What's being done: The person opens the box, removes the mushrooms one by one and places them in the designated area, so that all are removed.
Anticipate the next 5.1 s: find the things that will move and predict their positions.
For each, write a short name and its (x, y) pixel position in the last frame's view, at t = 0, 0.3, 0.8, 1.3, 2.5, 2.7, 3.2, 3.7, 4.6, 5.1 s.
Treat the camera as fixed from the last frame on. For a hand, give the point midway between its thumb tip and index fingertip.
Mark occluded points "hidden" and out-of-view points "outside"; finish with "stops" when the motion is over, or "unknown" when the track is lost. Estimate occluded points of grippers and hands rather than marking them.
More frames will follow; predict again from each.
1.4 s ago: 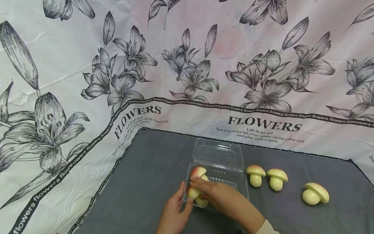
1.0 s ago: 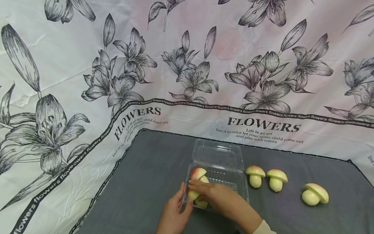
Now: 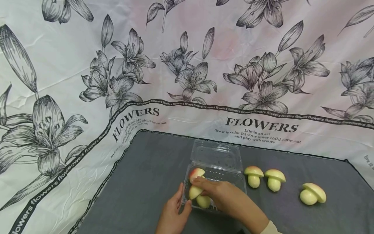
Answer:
yellow toy mushroom with reddish cap: (199, 196) (204, 192) (220, 181) (239, 177) (263, 188) (263, 190) (259, 196) stops
right hand: (201, 187) (206, 184) (223, 173) (245, 169) (266, 179) (268, 184) (262, 188) (261, 191) (260, 191) (256, 188)

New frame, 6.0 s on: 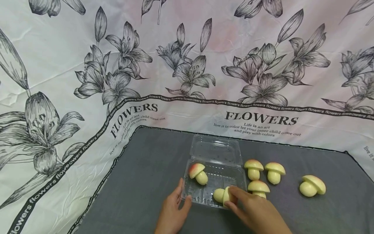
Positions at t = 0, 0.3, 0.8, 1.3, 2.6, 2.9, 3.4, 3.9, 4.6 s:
yellow toy mushroom with reddish cap: (225, 196) (219, 195) (218, 191) (219, 190) (220, 189) (223, 185) (238, 178) (259, 176) (282, 185)
right hand: (230, 201) (223, 199) (222, 190) (223, 184) (228, 182) (233, 181) (245, 171) (267, 170) (290, 178)

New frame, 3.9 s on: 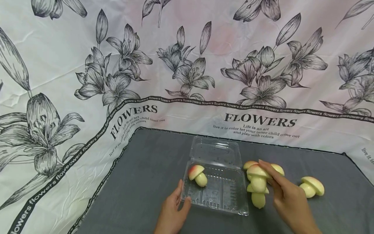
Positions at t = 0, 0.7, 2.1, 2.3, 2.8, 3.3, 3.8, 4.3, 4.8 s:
yellow toy mushroom with reddish cap: (258, 177) (281, 187) (280, 196) stops
right hand: (266, 171) (289, 180) (286, 189) (286, 189) (285, 190) (285, 191) (283, 190) (285, 191) (277, 179)

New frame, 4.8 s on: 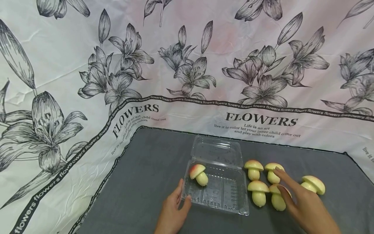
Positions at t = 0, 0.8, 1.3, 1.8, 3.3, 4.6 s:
yellow toy mushroom with reddish cap: (199, 174) (199, 174) (199, 174) (199, 174) (200, 182) (199, 183)
right hand: (278, 178) (238, 163) (215, 167) (204, 169) (199, 177) (199, 174)

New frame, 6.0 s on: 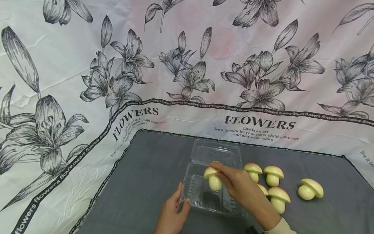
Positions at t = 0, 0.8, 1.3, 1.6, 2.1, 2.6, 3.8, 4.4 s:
yellow toy mushroom with reddish cap: (214, 178) (233, 175) (250, 176) (263, 178) (278, 180) (296, 186) (302, 201) (302, 204)
right hand: (216, 169) (237, 167) (254, 168) (268, 170) (283, 171) (301, 175) (306, 194) (303, 196)

